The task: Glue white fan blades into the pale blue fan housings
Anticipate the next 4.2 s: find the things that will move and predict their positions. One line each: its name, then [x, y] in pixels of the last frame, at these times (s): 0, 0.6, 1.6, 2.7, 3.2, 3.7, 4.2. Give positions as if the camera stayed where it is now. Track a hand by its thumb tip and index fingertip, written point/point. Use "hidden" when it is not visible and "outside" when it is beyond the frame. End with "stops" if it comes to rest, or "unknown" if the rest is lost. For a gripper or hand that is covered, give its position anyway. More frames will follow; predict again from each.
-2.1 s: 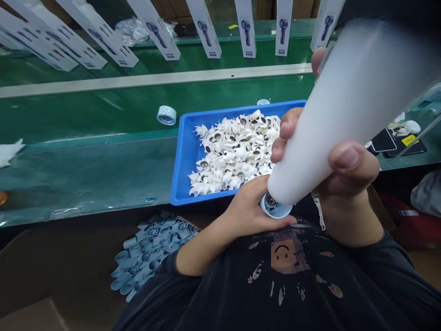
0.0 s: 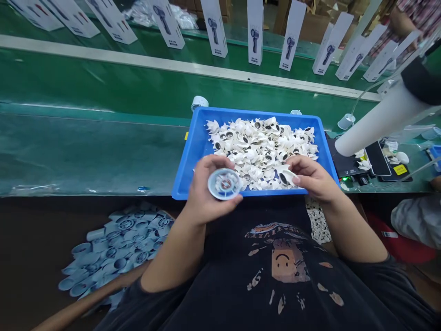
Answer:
white glue bottle with green cap: [393, 110] [393, 110] [393, 110] [393, 110] [393, 110] [393, 110] [407, 136]
pale blue fan housing: [224, 184] [270, 205] [258, 204] [133, 129] [191, 102] stops
pale blue fan housing: hidden hidden hidden [175, 145] [175, 145] [175, 134] [253, 196]
white fan blade: [287, 176] [273, 201] [259, 201] hidden hidden hidden hidden
left hand: [247, 194]/[232, 163] [279, 207]/[277, 191] [276, 207]/[264, 188] [155, 122]/[146, 119] [176, 128]/[169, 134] [190, 151]/[171, 116] [268, 222]/[263, 182]
right hand: [286, 178]/[280, 171] [274, 203]/[267, 198] [272, 239]/[261, 202] [310, 217]/[304, 213] [315, 210]/[309, 210] [431, 121]/[380, 138] [392, 164]/[368, 133]

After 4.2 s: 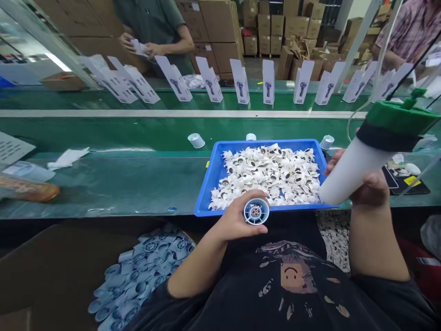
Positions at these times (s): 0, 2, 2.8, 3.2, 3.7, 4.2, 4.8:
white glue bottle with green cap: [369, 152] [359, 119] stops
pale blue fan housing: [256, 211] [245, 189] [252, 190] [252, 189] [252, 189] [252, 190] [251, 195]
left hand: [268, 235]/[264, 199] [259, 195]/[249, 177] [262, 198]/[257, 178] [262, 198]/[258, 178] [262, 197]/[257, 178] [262, 198]/[257, 178] [260, 205]/[253, 180]
right hand: [363, 175]/[343, 152] [295, 189]/[293, 184] [289, 191]/[288, 192] [289, 191]/[288, 197] [278, 189]/[274, 185] [284, 190]/[278, 190] [281, 203]/[277, 197]

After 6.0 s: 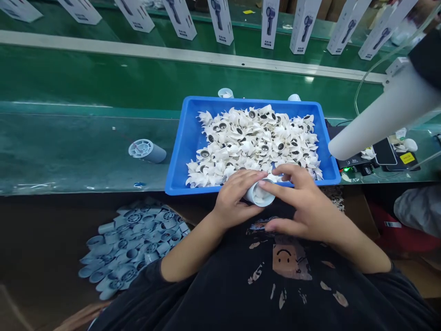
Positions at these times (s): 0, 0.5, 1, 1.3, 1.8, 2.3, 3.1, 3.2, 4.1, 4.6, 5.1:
white glue bottle with green cap: [393, 109] [393, 109] [393, 109] [393, 109] [393, 109] [393, 109] [438, 121] hidden [400, 127] [407, 141] [400, 134]
pale blue fan housing: [260, 192] [262, 192] [244, 141] [164, 77] [243, 77] stops
pale blue fan housing: hidden hidden [159, 149] [159, 149] [159, 149] [136, 128] [277, 200] [283, 208] [288, 205] [282, 206] [226, 166]
white fan blade: [263, 192] [264, 191] [235, 146] hidden hidden hidden hidden hidden hidden hidden hidden
left hand: [266, 197]/[268, 174] [271, 207]/[273, 172] [237, 155]/[235, 127] [181, 103]/[171, 95] [165, 130]/[159, 118] [163, 149]/[131, 113] [293, 216]/[294, 188] [303, 219]/[295, 197] [305, 214]/[296, 197] [291, 226]/[299, 190] [240, 171]/[229, 146]
right hand: [266, 224]/[263, 192] [281, 210]/[278, 194] [311, 200]/[304, 195] [315, 206]/[308, 204] [316, 203]/[309, 204] [326, 190]/[324, 181] unknown

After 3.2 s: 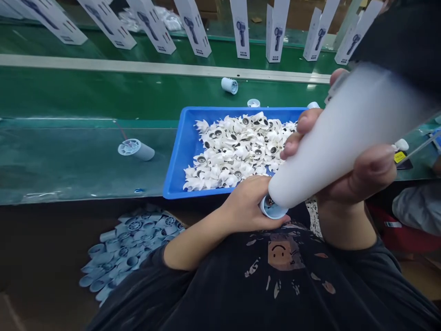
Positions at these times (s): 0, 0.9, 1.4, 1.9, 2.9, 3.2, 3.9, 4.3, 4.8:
white glue bottle with green cap: [358, 120] [351, 125] [367, 138] [374, 132] stops
pale blue fan housing: [274, 207] [279, 205] [274, 206] [211, 167] [218, 163] [217, 164] [218, 166] [217, 168] [214, 186]
left hand: [291, 216]/[283, 195] [294, 211]/[285, 195] [281, 223]/[289, 190] [230, 172]/[220, 150] [244, 173]/[225, 147] [243, 170]/[222, 147] [243, 171]/[222, 147] [242, 173]/[222, 150] [238, 193]/[219, 164]

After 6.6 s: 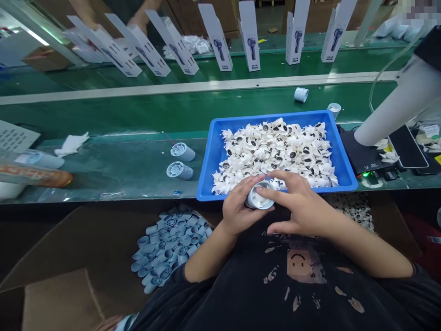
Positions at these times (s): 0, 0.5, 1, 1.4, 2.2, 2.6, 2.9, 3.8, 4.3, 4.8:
white glue bottle with green cap: [403, 99] [403, 99] [403, 99] [403, 99] [395, 95] [427, 120] hidden [390, 127] [429, 67] [429, 67]
pale blue fan housing: [260, 196] [231, 86] [250, 103] stops
pale blue fan housing: [179, 170] [179, 170] [180, 168] [181, 166] [243, 189] [271, 208] [295, 214] [297, 210] [253, 178] [251, 178]
white fan blade: [260, 196] [229, 106] hidden hidden hidden hidden hidden hidden hidden hidden
left hand: [276, 208]/[265, 177] [234, 117]/[227, 96] [233, 104]/[228, 96] [189, 170]/[180, 161] [228, 178]/[253, 169] [276, 223]/[280, 180] [314, 229]/[306, 201] [310, 226]/[310, 189] [267, 187]/[262, 167] [267, 187]/[261, 167]
right hand: [267, 227]/[264, 195] [315, 210]/[309, 214] [327, 214]/[321, 218] [321, 207]/[315, 211] [385, 115]/[379, 89] outside/[372, 93] unknown

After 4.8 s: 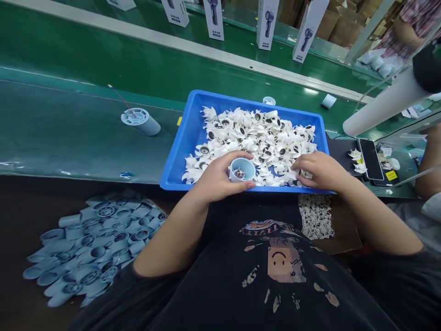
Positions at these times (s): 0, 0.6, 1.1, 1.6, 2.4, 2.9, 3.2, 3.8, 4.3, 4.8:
white glue bottle with green cap: [396, 97] [396, 97] [396, 97] [396, 97] [396, 97] [396, 97] [396, 97] [408, 156] [407, 156] [389, 162]
pale blue fan housing: [242, 171] [263, 193] [260, 194] [253, 188] [199, 80] [217, 89] stops
pale blue fan housing: [141, 120] [141, 120] [141, 120] [141, 120] [141, 120] [147, 124] [113, 122] [300, 219] [294, 220] [293, 220]
white fan blade: [294, 172] [273, 192] [264, 194] [253, 188] hidden hidden hidden hidden hidden hidden
left hand: [256, 183]/[250, 159] [272, 200]/[277, 177] [269, 204]/[273, 179] [259, 204]/[258, 167] [202, 94]/[194, 85] [164, 132]/[148, 115] [128, 127]/[103, 107] [244, 221]/[256, 182] [300, 243]/[298, 198] [314, 240]/[304, 209]
right hand: [296, 176]/[292, 174] [276, 196]/[270, 189] [275, 210]/[273, 206] [303, 226]/[290, 216] [319, 218]/[312, 220] [309, 210]/[302, 214] [329, 206]/[333, 194] [393, 190]/[390, 148] unknown

